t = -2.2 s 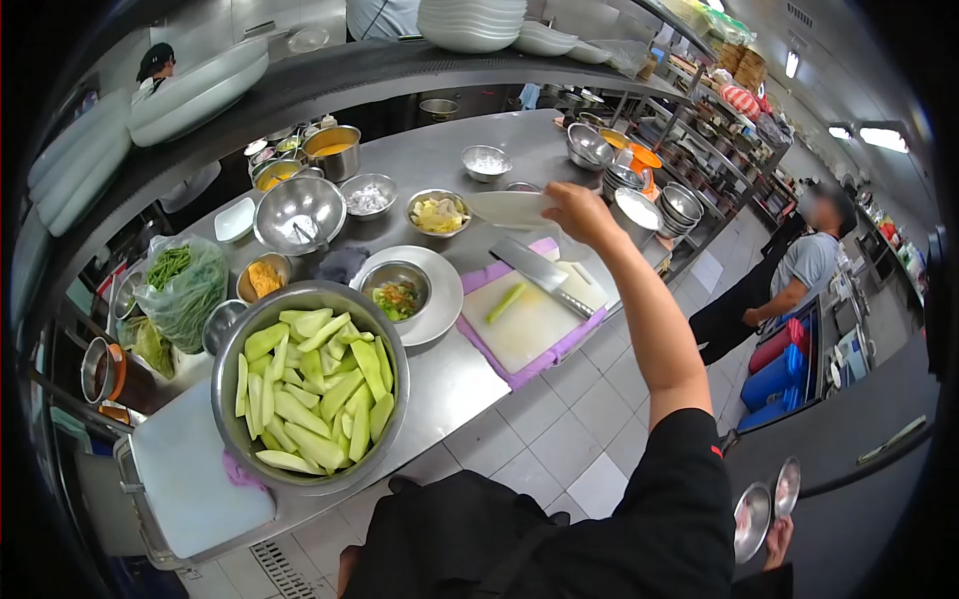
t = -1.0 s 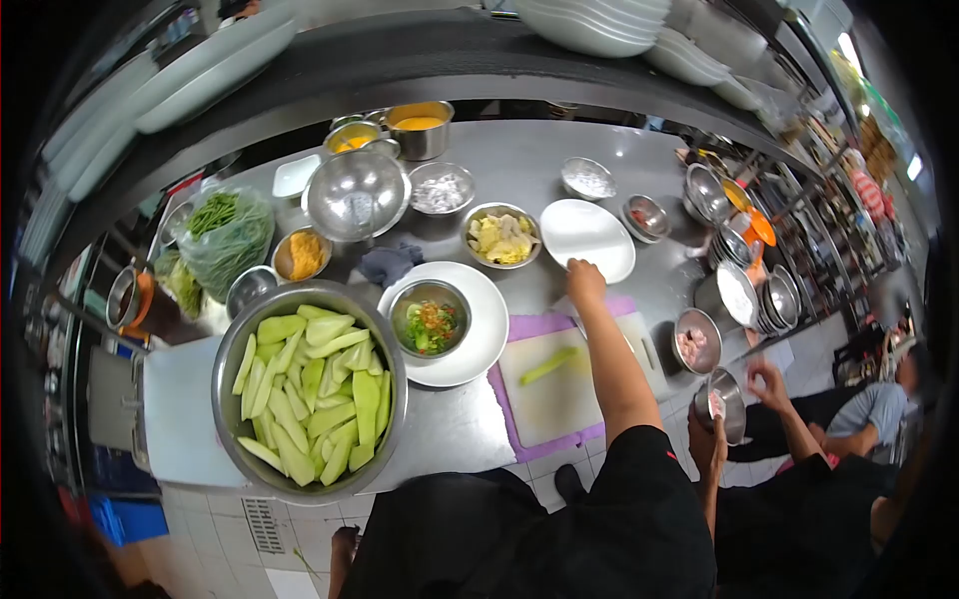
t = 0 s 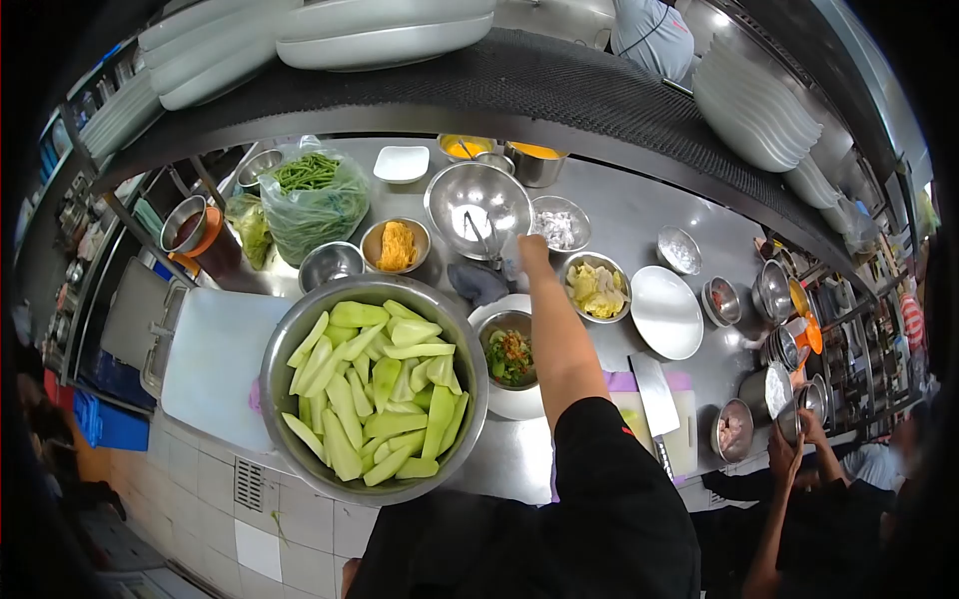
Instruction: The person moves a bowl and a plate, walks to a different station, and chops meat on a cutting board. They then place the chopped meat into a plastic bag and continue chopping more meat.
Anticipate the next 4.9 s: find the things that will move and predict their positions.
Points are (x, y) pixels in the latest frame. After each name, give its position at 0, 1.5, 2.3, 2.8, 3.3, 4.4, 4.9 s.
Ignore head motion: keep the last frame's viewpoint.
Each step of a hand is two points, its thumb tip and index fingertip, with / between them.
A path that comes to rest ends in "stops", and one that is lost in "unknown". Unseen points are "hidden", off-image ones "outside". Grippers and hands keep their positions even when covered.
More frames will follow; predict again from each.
small empty steel bowl: (330, 268) (337, 267) (228, 336) (390, 511) hidden hidden hidden
crumpled clear plastic bag: hidden hidden hidden hidden (408, 509) (131, 410) (139, 297)
left hand: (367, 554)/(363, 557) (319, 535)/(321, 539) (307, 543)/(308, 546) outside (275, 594)/(280, 598) (176, 516)/(180, 523) (106, 394)/(106, 399)
right hand: (511, 253)/(518, 245) (352, 260)/(359, 249) (300, 321)/(321, 309) (415, 514)/(419, 510) (346, 508)/(357, 506) (100, 396)/(101, 394) (93, 292)/(96, 284)

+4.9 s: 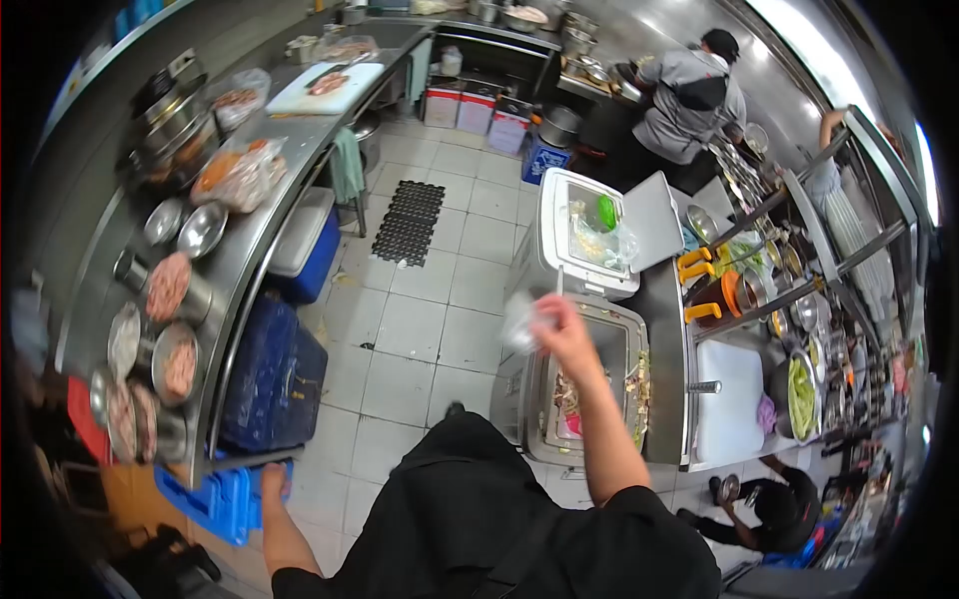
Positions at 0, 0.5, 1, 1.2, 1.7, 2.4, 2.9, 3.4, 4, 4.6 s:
crumpled clear plastic bag: (521, 322) (596, 252) (603, 260) (603, 260) hidden hidden hidden hidden hidden hidden
steel meat cleaver: (327, 73) (327, 73) (327, 73) (327, 73) (327, 73) (327, 76) (350, 56) (351, 56) (349, 56) (343, 54)
left hand: (287, 464)/(288, 471) (329, 359)/(327, 364) (340, 294)/(337, 299) (362, 243)/(358, 251) (358, 73)/(357, 77) (322, 75)/(317, 78) (346, 75)/(328, 71) (345, 80)/(332, 71) (340, 76)/(325, 68) (335, 76)/(330, 76)
right hand: (536, 329)/(538, 311) (591, 240)/(594, 242) (574, 232)/(582, 253) (583, 199)/(587, 215) (447, 139)/(449, 143) (354, 63)/(349, 64) (379, 60)/(377, 62) (379, 61)/(378, 64) (378, 62)/(376, 63) (369, 57)/(372, 57)

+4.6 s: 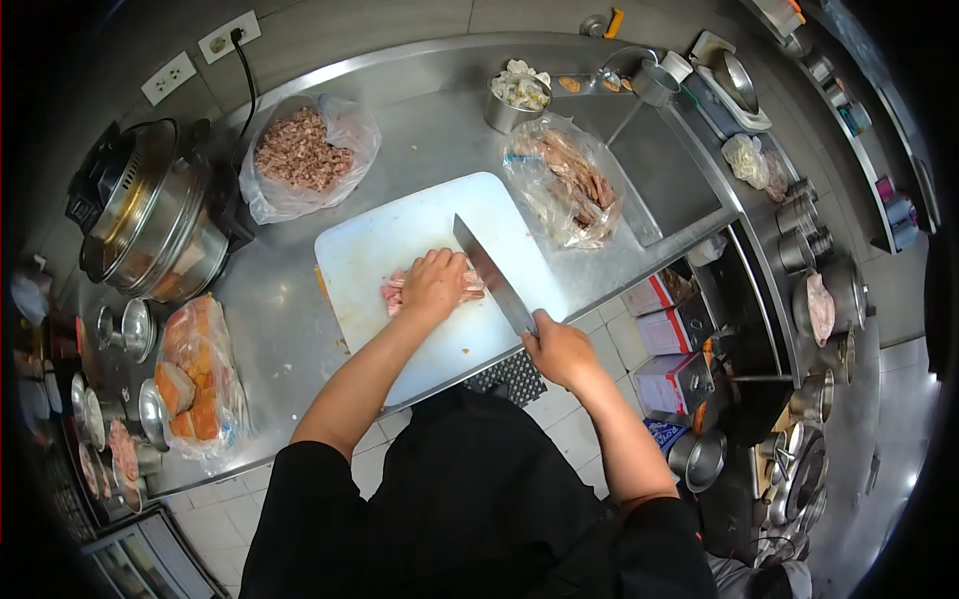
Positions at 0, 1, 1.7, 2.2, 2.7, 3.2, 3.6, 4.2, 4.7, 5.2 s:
steel meat cleaver: (493, 276) (472, 266) (453, 252) (450, 243) (459, 259) (448, 250) (457, 261) (445, 265) (450, 284) (443, 280)
pile of cut meat strips: (432, 286) (429, 287) (436, 285) (430, 288) (424, 290) (442, 282) (445, 284) stops
left hand: (466, 279)/(458, 269) (459, 275)/(457, 267) (449, 276)/(448, 266) (450, 276)/(448, 266) (451, 276)/(448, 266) (439, 276)/(435, 263) (437, 277)/(435, 267) (439, 276)/(435, 268) (427, 282)/(425, 274) (428, 282)/(424, 271)
right hand: (530, 335)/(542, 329) (495, 314)/(505, 312) (484, 307)/(493, 301) (480, 299)/(491, 293) (488, 307)/(498, 303) (464, 309)/(484, 295) (489, 311)/(496, 308) (473, 321)/(480, 320) (485, 334)/(494, 331) (475, 338)/(484, 332)

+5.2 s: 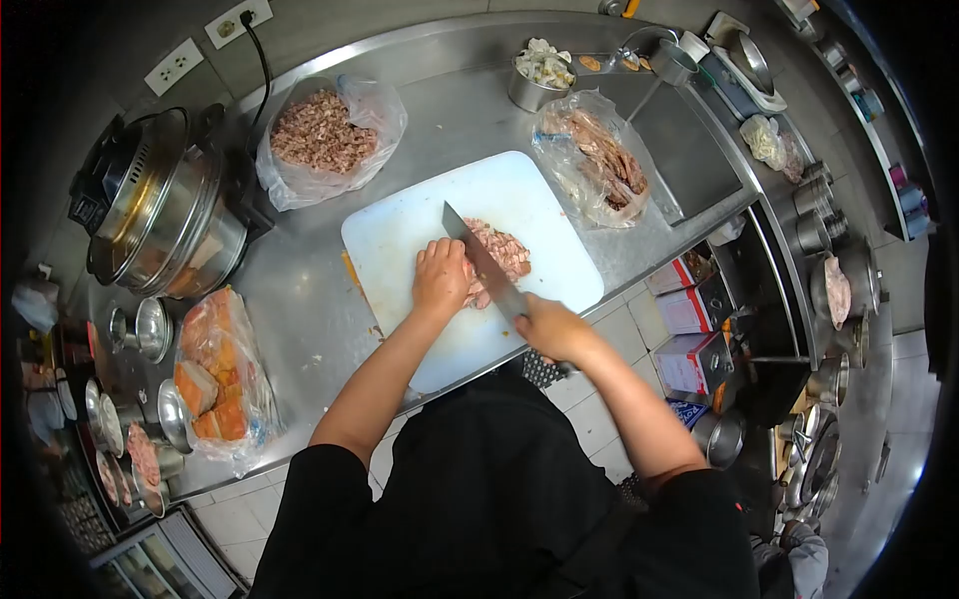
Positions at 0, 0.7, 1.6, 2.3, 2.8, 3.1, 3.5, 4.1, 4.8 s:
steel meat cleaver: (484, 262) (465, 243) (486, 272) (467, 260) (452, 251) (466, 267) (455, 254) (460, 277) (431, 263)
left hand: (464, 264)/(460, 252) (466, 265)/(460, 255) (453, 268)/(451, 258) (454, 268)/(449, 258) (447, 269)/(447, 259) (442, 274)/(439, 264) (440, 277)/(434, 269) (435, 280)/(430, 272) (434, 288)/(431, 279)
right hand: (518, 320)/(525, 314) (494, 306)/(503, 301) (530, 325)/(542, 320) (506, 316)/(515, 313) (494, 308)/(501, 302) (510, 312)/(516, 301) (505, 304)/(510, 293) (515, 322)/(521, 312) (480, 316)/(485, 305)

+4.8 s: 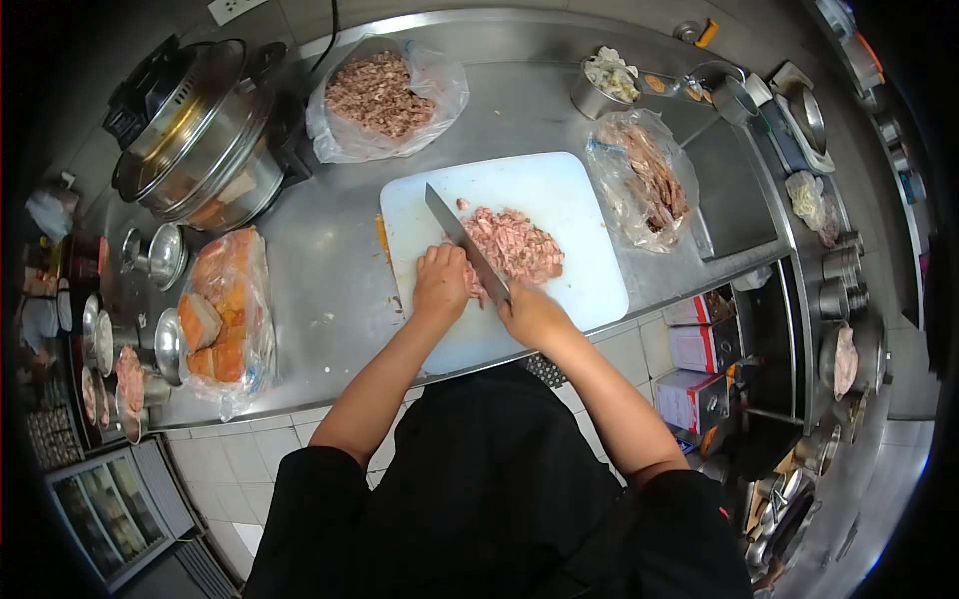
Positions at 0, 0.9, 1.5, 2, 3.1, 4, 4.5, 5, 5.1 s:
steel meat cleaver: (466, 246) (475, 274) (439, 240) (429, 240) (585, 251) (535, 324) (439, 118) (582, 240) (586, 236)
pile of cut meat strips: (508, 252) (505, 251) (506, 248) (505, 248) (511, 251) (505, 246) (373, 72) (373, 89) (373, 92)
left hand: (464, 271)/(463, 261) (454, 278)/(450, 270) (450, 280)/(447, 272) (441, 287)/(439, 281) (499, 281)/(468, 217) (536, 266)/(532, 242) (407, 61)/(395, 44) (417, 88)/(402, 70) (456, 138)/(447, 114)
right hand: (505, 308)/(511, 298) (515, 324)/(522, 312) (486, 297)/(491, 289) (475, 295)/(481, 287) (585, 313)/(585, 310) (543, 365)/(545, 364) (461, 173)/(467, 178) (602, 308)/(614, 308) (606, 303)/(619, 302)

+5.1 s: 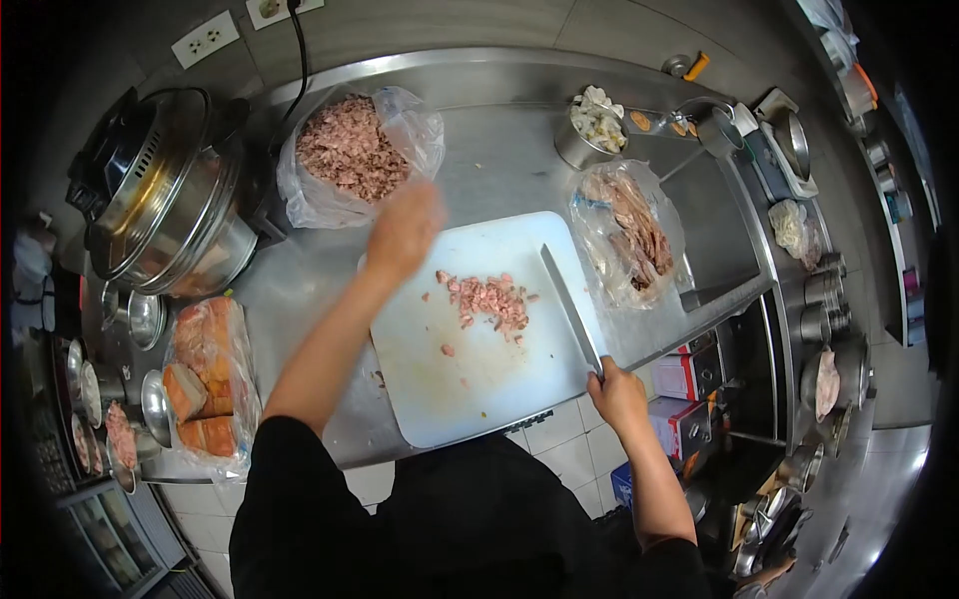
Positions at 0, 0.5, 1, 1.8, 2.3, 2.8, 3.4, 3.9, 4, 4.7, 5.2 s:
steel meat cleaver: (569, 307) (482, 333) (593, 360) (458, 284) (539, 344) (548, 342) (577, 348) (573, 323) (563, 319) (553, 315) (556, 315)
slab of meat: hidden hidden hidden hidden hidden hidden (651, 224) (526, 301) (496, 322) (487, 315) (485, 320)
left hand: (435, 211)/(425, 181) (493, 411)/(463, 352) (497, 335)/(467, 292) (362, 127)/(350, 117) (366, 139)/(353, 123) (598, 208)/(588, 184) (649, 260)/(659, 243) (527, 301)/(508, 274) (488, 315)/(474, 294) (472, 326)/(468, 305) (453, 334)/(450, 333)
right hand: (588, 376)/(600, 372) (536, 387)/(537, 376) (594, 416)/(596, 413) (498, 367)/(499, 356) (563, 412)/(572, 406) (580, 402)/(579, 388) (599, 379)/(594, 369) (599, 370)/(594, 360) (591, 371)/(587, 360) stops

